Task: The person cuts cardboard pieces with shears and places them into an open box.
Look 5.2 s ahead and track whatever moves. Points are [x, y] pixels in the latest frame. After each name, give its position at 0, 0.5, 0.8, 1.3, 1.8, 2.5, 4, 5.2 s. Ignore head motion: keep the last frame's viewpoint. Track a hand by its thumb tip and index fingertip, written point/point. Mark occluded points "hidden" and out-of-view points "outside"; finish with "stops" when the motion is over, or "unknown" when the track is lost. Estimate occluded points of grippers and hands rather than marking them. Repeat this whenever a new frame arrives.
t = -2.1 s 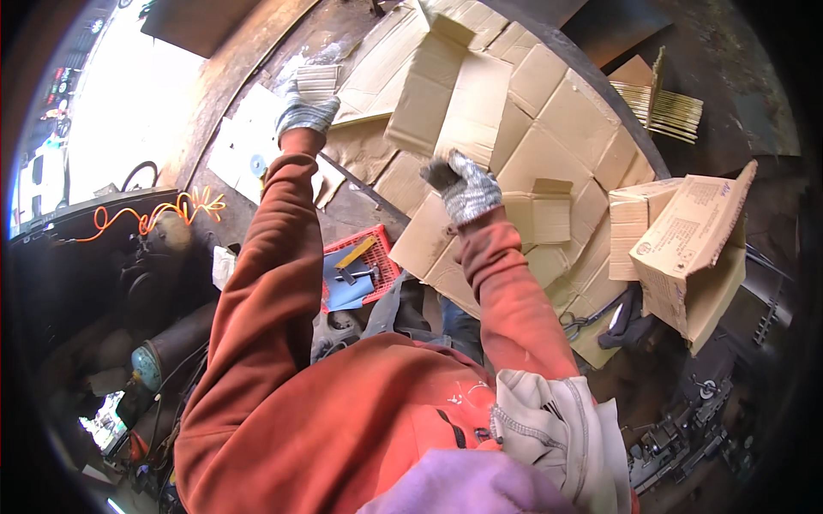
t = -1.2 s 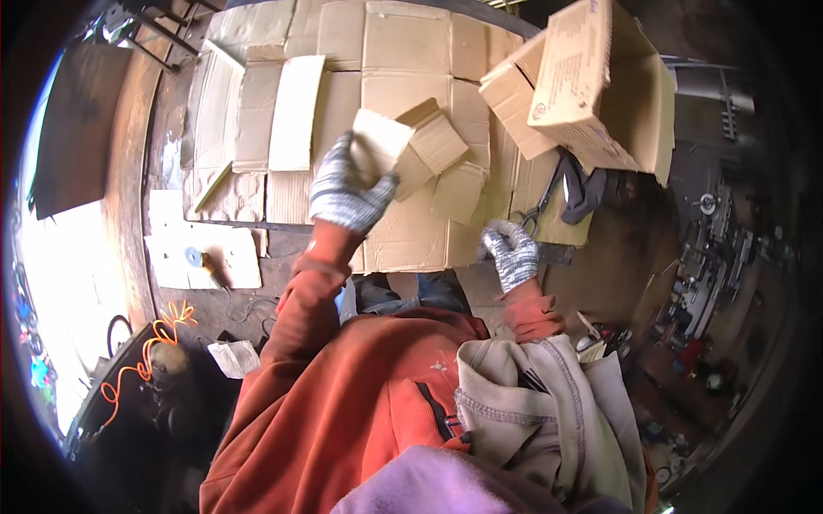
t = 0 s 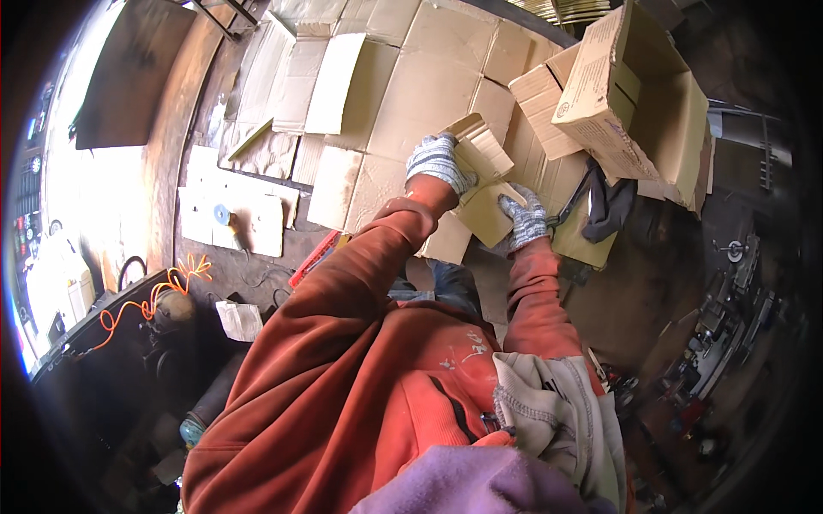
open cardboard box with scraps: [634, 105] [634, 105] [634, 105] [634, 105] [654, 94] [684, 131] [575, 67] [575, 67]
empty cardboard box with creased flaps: [543, 105] [543, 105] [543, 105] [543, 105] [543, 105] hidden [305, 100] [464, 122]
bunch of cardboard scraps: [476, 152] [478, 139] [466, 139] [602, 64] hidden hidden hidden hidden
left hand: [470, 176]/[450, 143] [463, 137]/[438, 109] [476, 157]/[455, 137] [672, 103]/[662, 81] [504, 160]/[496, 150] [726, 194]/[721, 157] [306, 185]/[299, 171] [557, 60]/[518, 42]
right hand: [501, 198]/[507, 185] [533, 218]/[542, 210] [512, 184]/[535, 176] [554, 226]/[565, 213] [623, 161]/[649, 138] [661, 207]/[672, 195] [561, 156]/[576, 136] [541, 229]/[536, 228]

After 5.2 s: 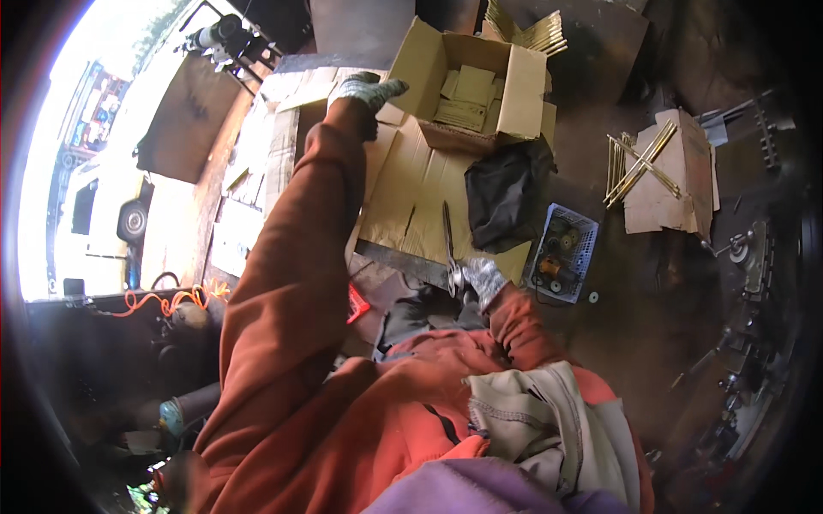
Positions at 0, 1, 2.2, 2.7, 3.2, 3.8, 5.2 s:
large metal shears: [450, 251] [458, 195] [471, 204] [473, 197] [465, 189] [462, 180] [435, 147]
open cardboard box with scraps: [472, 93] [475, 122] [483, 147] [486, 153] [493, 155] [487, 158] [479, 153]
printed cardboard flap strip: [415, 67] [419, 123] [427, 162] [431, 166] [431, 175] [426, 175] [429, 187]
left hand: [401, 85]/[380, 83] [430, 149]/[430, 162] [441, 161]/[433, 164] [447, 170]/[441, 175] [448, 176]/[441, 175] [426, 148]/[430, 151] [420, 140]/[422, 144]
right hand: [451, 273]/[447, 273] [467, 218]/[454, 229] [493, 215]/[476, 230] [480, 222]/[481, 230] [475, 201]/[475, 212] [470, 181]/[465, 213] [441, 184]/[442, 192]

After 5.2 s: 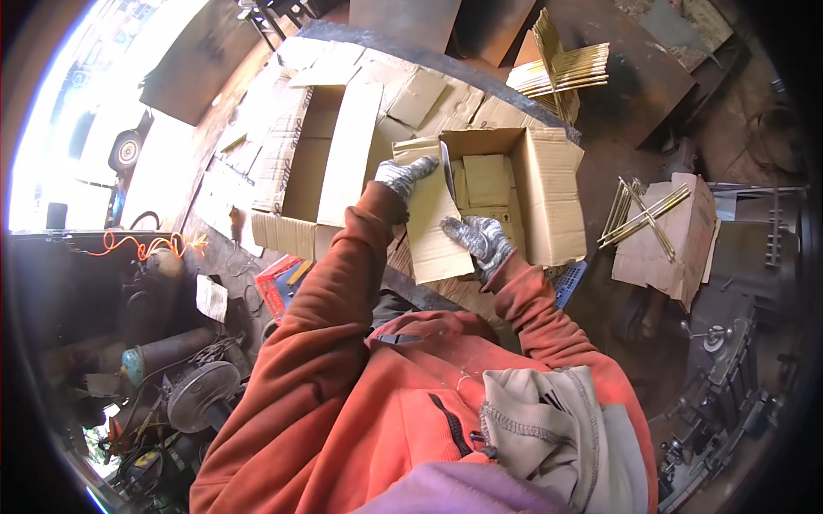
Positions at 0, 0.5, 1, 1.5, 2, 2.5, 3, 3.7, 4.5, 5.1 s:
large metal shears: [449, 180] [439, 168] [442, 160] [434, 166] [424, 180] [583, 264] [583, 288] [507, 279] [479, 259] [487, 245]
open cardboard box with scraps: [491, 193] [484, 199] [491, 208] [482, 205] [482, 213] [482, 213] [498, 245] [497, 179] [501, 183] [510, 189]
printed cardboard flap strip: [431, 212] [428, 216] [435, 224] [401, 220] [372, 179] [375, 117] [400, 124] stops
plain cardboard flap strip: [558, 197] [558, 197] [558, 197] [558, 197] [558, 197] [558, 197] [565, 247] [449, 181] [443, 189] [453, 193]
left hand: [435, 165]/[435, 167] [429, 166]/[432, 163] [434, 170]/[438, 166] [424, 171]/[429, 166] [373, 125]/[382, 119] [396, 88]/[387, 60] [553, 191]/[564, 186] [447, 161]/[450, 161] [447, 177]/[448, 175] [462, 190]/[443, 176]
right hand: [445, 220]/[444, 224] [432, 210]/[438, 218] [443, 184]/[435, 200] [440, 187]/[432, 201] [422, 207]/[424, 216] [554, 300]/[556, 279] [544, 327]/[556, 301] [497, 334]/[496, 320] [471, 299]/[472, 306] [483, 308]/[478, 288]

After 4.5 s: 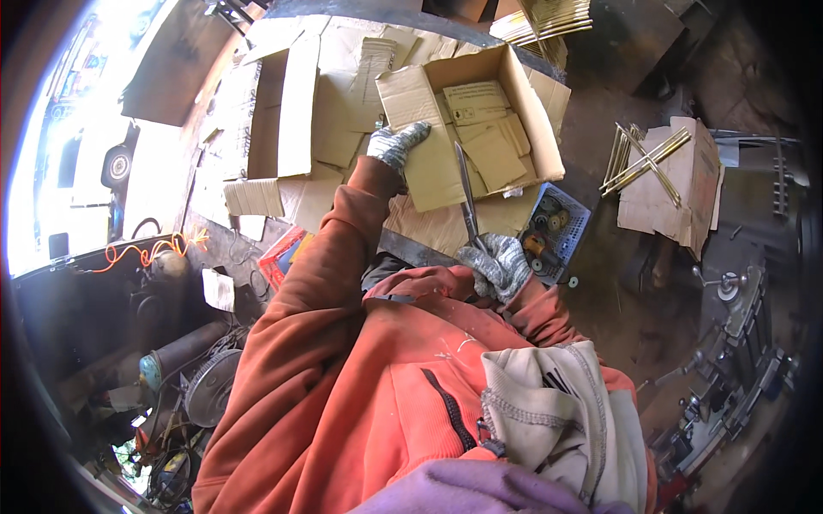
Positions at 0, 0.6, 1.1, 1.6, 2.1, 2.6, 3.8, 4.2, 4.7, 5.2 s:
large metal shears: [469, 208] [477, 193] [476, 187] [473, 180] [463, 210] [471, 205] [461, 187] [461, 177] [449, 153] [446, 125]
open cardboard box with scraps: [486, 128] [496, 134] [503, 143] [502, 146] [487, 148] [494, 167] [498, 167] [499, 166] [493, 166] [499, 148]
plain cardboard flap strip: [422, 139] [434, 142] [436, 137] [435, 134] [414, 139] [428, 158] [431, 171] [438, 178] [431, 173] [440, 139]
left hand: [427, 128]/[429, 126] [444, 138]/[424, 128] [453, 194]/[453, 180] [455, 209]/[460, 193] [429, 156]/[416, 141] [429, 153]/[437, 154] [424, 138]/[427, 142] [432, 137]/[434, 142] [427, 140]/[431, 144] [435, 135]/[437, 150]
right hand: [465, 251]/[468, 259] [479, 261]/[473, 240] [478, 217]/[476, 229] [469, 211]/[465, 232] [459, 245]/[459, 246] [484, 211]/[472, 247] [456, 243]/[457, 254] [455, 239]/[449, 229] [454, 214]/[453, 216] [468, 179]/[458, 188]

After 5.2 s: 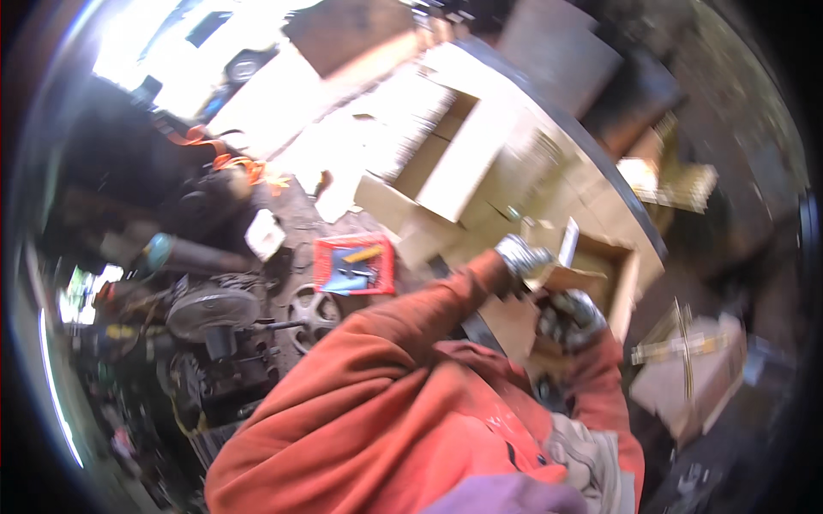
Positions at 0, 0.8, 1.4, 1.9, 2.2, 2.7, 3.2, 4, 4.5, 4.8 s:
large metal shears: [566, 251] [560, 250] [559, 245] [557, 253] [532, 274] [577, 292] [553, 317] [557, 305] [569, 363] [585, 362]
open cardboard box with scraps: [592, 289] [581, 296] stops
plain cardboard flap strip: [553, 257] [539, 262] [535, 267] [534, 228] [509, 165] [592, 260] [557, 294] [561, 233] [582, 240] [585, 278]
left hand: [553, 253]/[545, 263] [542, 269]/[533, 277] [527, 279]/[524, 282] [516, 218]/[524, 217] [490, 167]/[491, 163] [573, 251]/[568, 235] [545, 292]/[544, 287] [570, 237]/[565, 236] [579, 258]/[571, 250] [548, 310]/[562, 298]
right hand: [558, 301]/[546, 303] [551, 297]/[534, 293] [529, 264]/[524, 263] [546, 284]/[533, 280] [503, 329]/[506, 307] [535, 323]/[536, 325] [540, 338]/[517, 340] [540, 341]/[527, 333] [563, 387]/[538, 382] [567, 388]/[551, 382]

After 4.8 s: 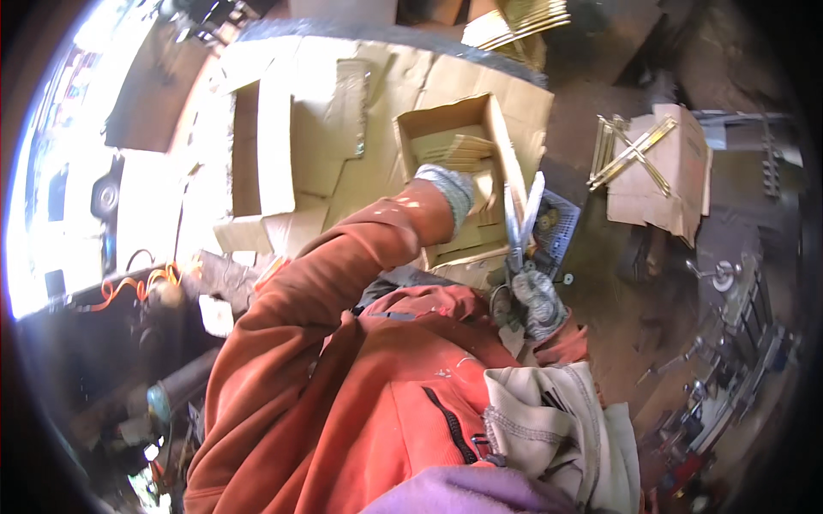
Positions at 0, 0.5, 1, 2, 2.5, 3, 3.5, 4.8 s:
large metal shears: [519, 244] [547, 317] [517, 302] [424, 193] [411, 194] [427, 225] [443, 211] [456, 204]
printed cardboard flap strip: [350, 108] [364, 86] [378, 66] [372, 203] [391, 168] [458, 192] [459, 188] [418, 210]
left hand: [448, 216]/[456, 194] [391, 70]/[389, 62] [375, 65]/[375, 54] [380, 234]/[352, 157] [378, 209]/[366, 153] [397, 222]/[406, 150] [400, 215]/[402, 152] [436, 264]/[415, 256]
right hand: [517, 282]/[499, 284] [503, 336]/[497, 333] [463, 338]/[472, 330] [427, 245]/[438, 244] [411, 267]/[421, 246] [412, 270]/[426, 250] [425, 279]/[438, 278] [473, 227]/[435, 237]

